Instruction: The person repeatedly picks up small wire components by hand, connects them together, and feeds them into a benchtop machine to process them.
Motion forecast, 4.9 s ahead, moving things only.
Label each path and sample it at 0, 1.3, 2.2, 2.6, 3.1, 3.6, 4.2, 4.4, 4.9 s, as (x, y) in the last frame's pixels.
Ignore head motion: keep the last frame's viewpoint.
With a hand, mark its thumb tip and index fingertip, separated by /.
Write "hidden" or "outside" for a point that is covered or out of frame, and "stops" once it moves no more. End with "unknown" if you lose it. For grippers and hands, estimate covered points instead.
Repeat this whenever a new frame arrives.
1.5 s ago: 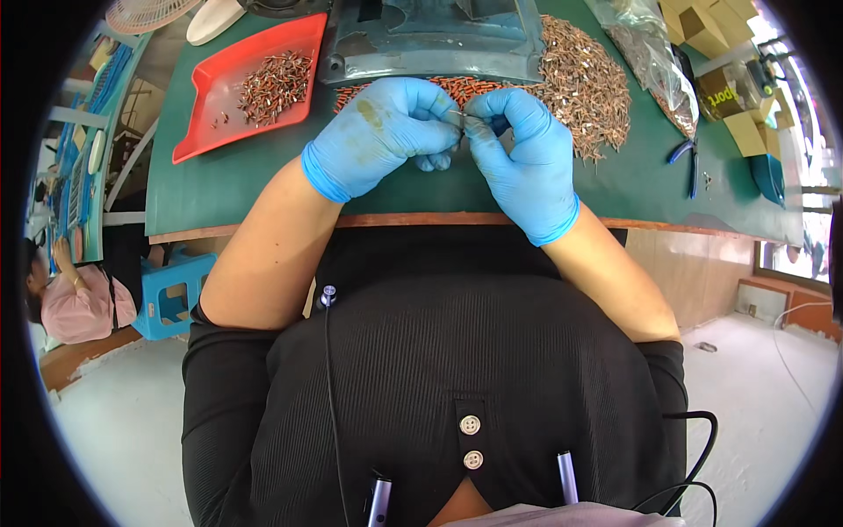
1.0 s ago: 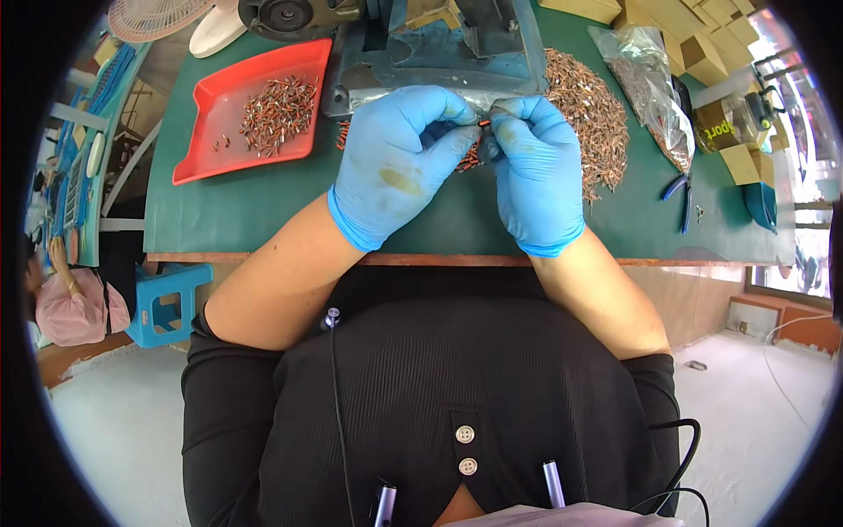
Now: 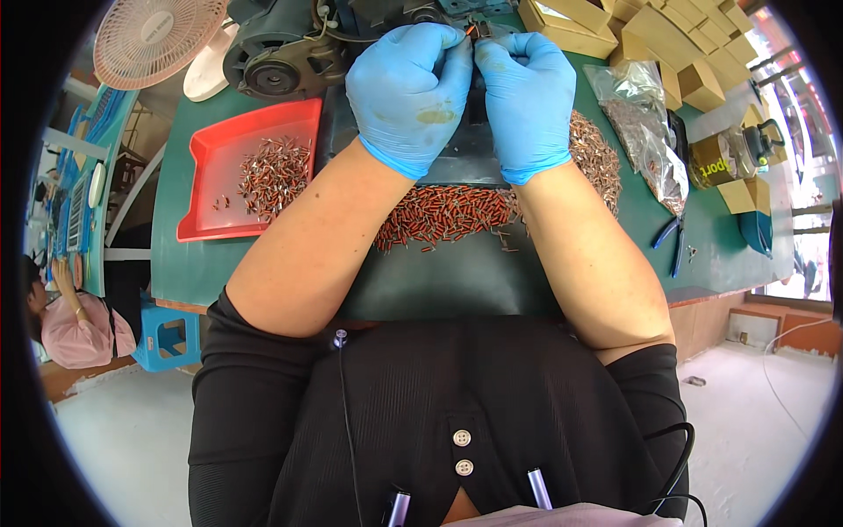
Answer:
small orange wire coil: (470, 30) (268, 195) hidden hidden hidden hidden hidden hidden hidden
thin copper metal terminal: (478, 30) (271, 191) hidden hidden hidden hidden hidden hidden hidden
thin copper metal terminal: hidden hidden (492, 278) (462, 318) (459, 330) (466, 326) (466, 292) (466, 293) (476, 316)
left hand: (464, 46)/(457, 47) (270, 199)/(264, 190) (420, 302)/(425, 296) (420, 311)/(422, 303) (448, 338)/(448, 328) (450, 330)/(454, 319) (423, 299)/(428, 293) (419, 294)/(425, 290) (447, 322)/(455, 307)
right hand: (481, 48)/(486, 53) (519, 266)/(520, 256) (502, 288)/(508, 278) (473, 328)/(464, 310) (475, 333)/(467, 319) (469, 338)/(465, 320) (475, 298)/(478, 297) (476, 299)/(478, 298) (477, 331)/(478, 320)

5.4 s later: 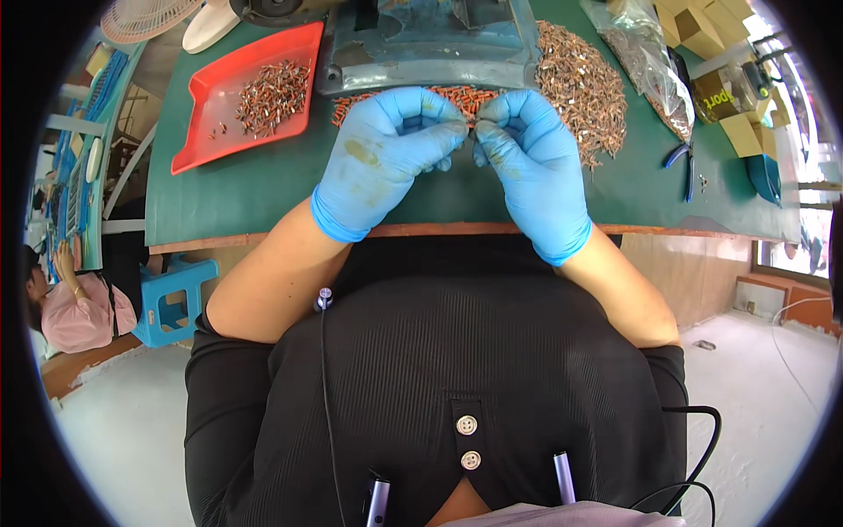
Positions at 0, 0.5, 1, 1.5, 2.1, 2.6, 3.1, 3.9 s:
small orange wire coil: (470, 124) outside outside outside outside hidden hidden hidden
thin copper metal terminal: (477, 120) outside outside outside outside hidden hidden hidden
left hand: (459, 135)/(463, 123) outside outside outside outside (298, 109)/(291, 95) (388, 152)/(393, 139) (449, 167)/(448, 157)
right hand: (481, 131)/(482, 118) outside outside outside (513, 46)/(509, 42) (505, 140)/(516, 136) (496, 138)/(491, 130) (461, 168)/(457, 155)

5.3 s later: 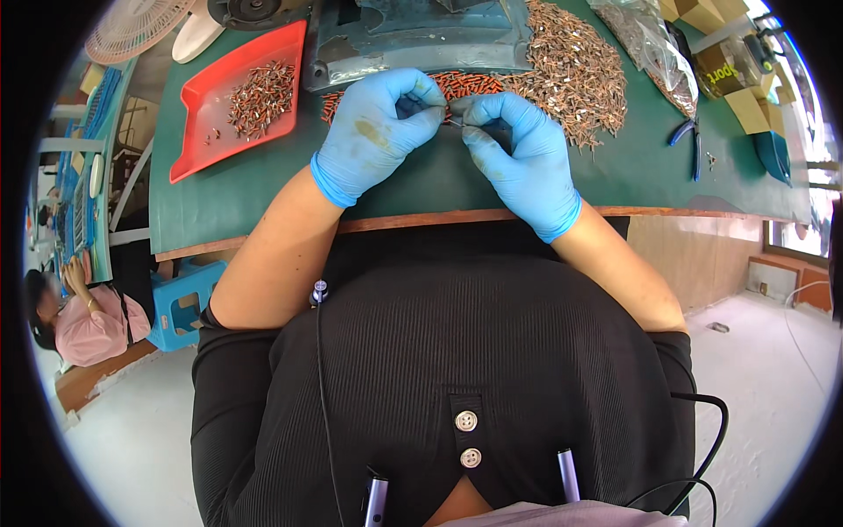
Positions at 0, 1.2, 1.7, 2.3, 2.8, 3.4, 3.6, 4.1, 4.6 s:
small orange wire coil: (447, 112) (454, 103) (443, 97) (446, 29) outside outside outside outside hidden
thin copper metal terminal: (452, 124) (459, 100) (450, 93) (451, 12) outside outside outside outside hidden
left hand: (443, 117)/(437, 109) (433, 104)/(446, 98) (421, 103)/(430, 83) (433, 37)/(429, 28) outside outside outside outside (281, 16)/(275, 14)
right hand: (465, 134)/(465, 122) (469, 113)/(474, 104) (458, 108)/(461, 97) (463, 22)/(462, 17) outside outside outside outside (523, 77)/(520, 70)

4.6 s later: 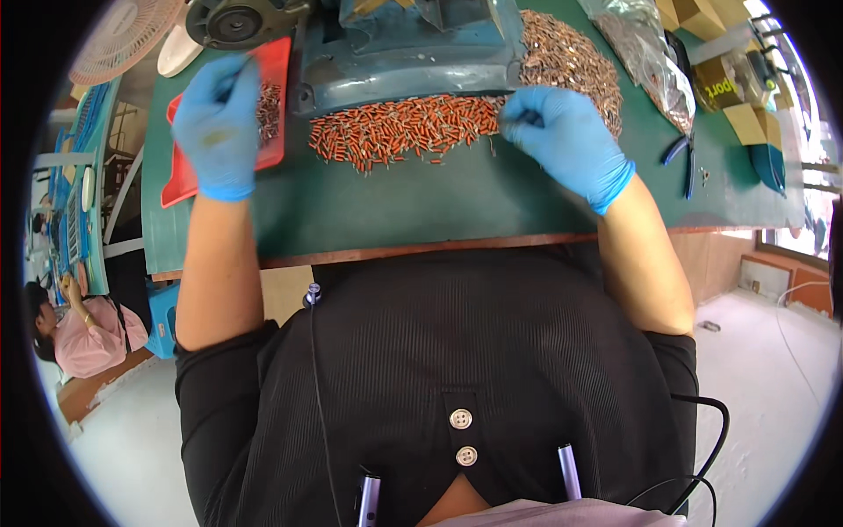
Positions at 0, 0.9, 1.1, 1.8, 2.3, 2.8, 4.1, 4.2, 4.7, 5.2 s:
small orange wire coil: hidden hidden hidden hidden hidden hidden (451, 168) (449, 165) (429, 70) outside
thin copper metal terminal: hidden hidden (485, 182) (452, 194) (441, 191) (466, 172) (456, 163) (454, 161) (448, 56) outside
left hand: (252, 63)/(246, 60) (420, 196)/(422, 181) (415, 190)/(417, 178) (438, 212)/(437, 198) (428, 203)/(432, 194) (424, 178)/(423, 169) (445, 183)/(448, 167) (438, 182)/(442, 165) (415, 86)/(414, 76) outside
right hand: (513, 122)/(509, 113) (501, 179)/(499, 172) (492, 185)/(490, 176) (461, 200)/(450, 189) (448, 205)/(446, 190) (470, 181)/(469, 176) (454, 174)/(457, 168) (455, 171)/(458, 165) (460, 76)/(455, 62) outside

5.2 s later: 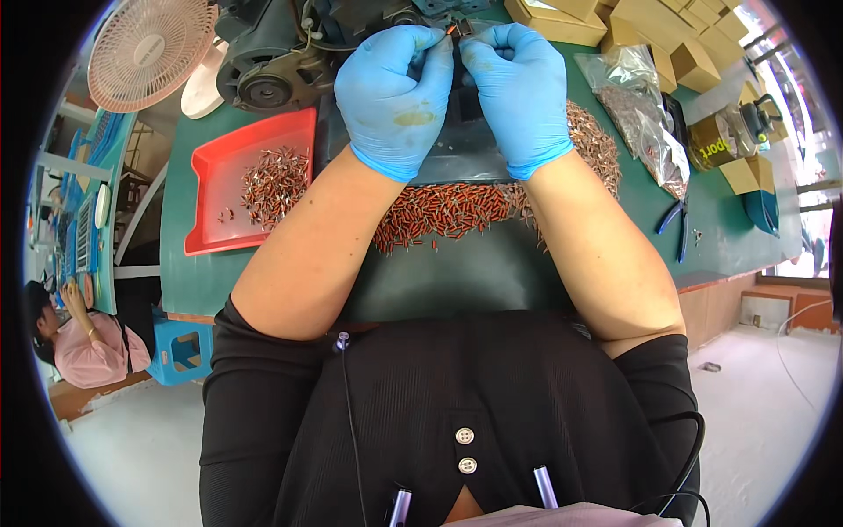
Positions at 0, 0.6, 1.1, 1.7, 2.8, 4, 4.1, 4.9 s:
small orange wire coil: (450, 30) (452, 25) (453, 29) (265, 200) hidden hidden hidden hidden
thin copper metal terminal: (460, 29) (458, 25) (459, 27) (268, 198) hidden hidden hidden hidden
thin copper metal terminal: hidden hidden hidden hidden hidden (479, 319) (471, 326) (470, 285)
left hand: (447, 43)/(439, 44) (444, 39)/(439, 36) (446, 43)/(442, 45) (267, 203)/(262, 196) (426, 275)/(431, 269) (467, 330)/(467, 323) (463, 331)/(462, 325) (425, 285)/(426, 277)
right hand: (464, 45)/(472, 46) (462, 42)/(467, 44) (462, 44)/(465, 45) (520, 244)/(517, 234) (514, 264)/(514, 259) (483, 328)/(482, 324) (479, 334)/(475, 325) (481, 288)/(484, 283)

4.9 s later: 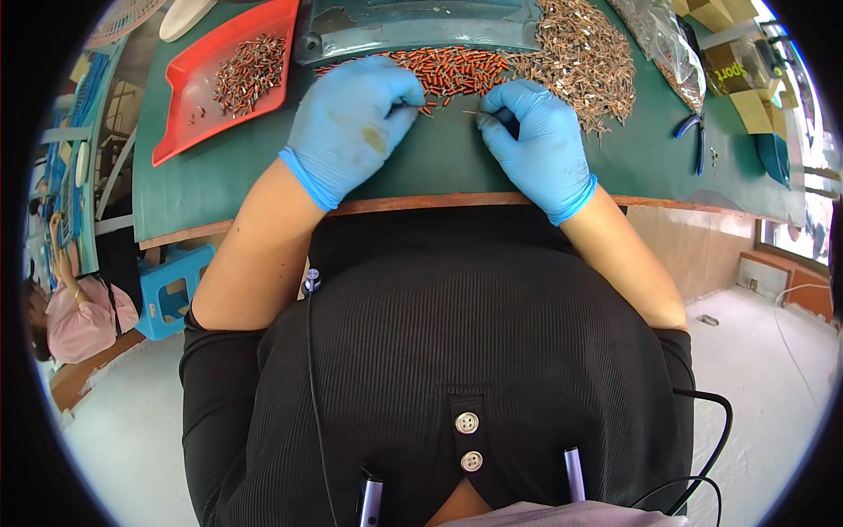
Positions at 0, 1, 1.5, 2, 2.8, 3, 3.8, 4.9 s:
small orange wire coil: (425, 111) (450, 94) (451, 81) (461, 43) outside outside outside (228, 48)
thin copper metal terminal: (472, 112) (454, 119) (472, 85) (468, 35) outside outside outside (230, 45)
left hand: (411, 107)/(413, 96) (439, 104)/(441, 92) (435, 97)/(439, 75) (451, 59)/(445, 50) outside outside outside (220, 52)/(217, 50)
right hand: (486, 116)/(489, 108) (468, 129)/(470, 115) (484, 97)/(479, 86) (474, 45)/(480, 32) outside outside outside (533, 88)/(532, 77)

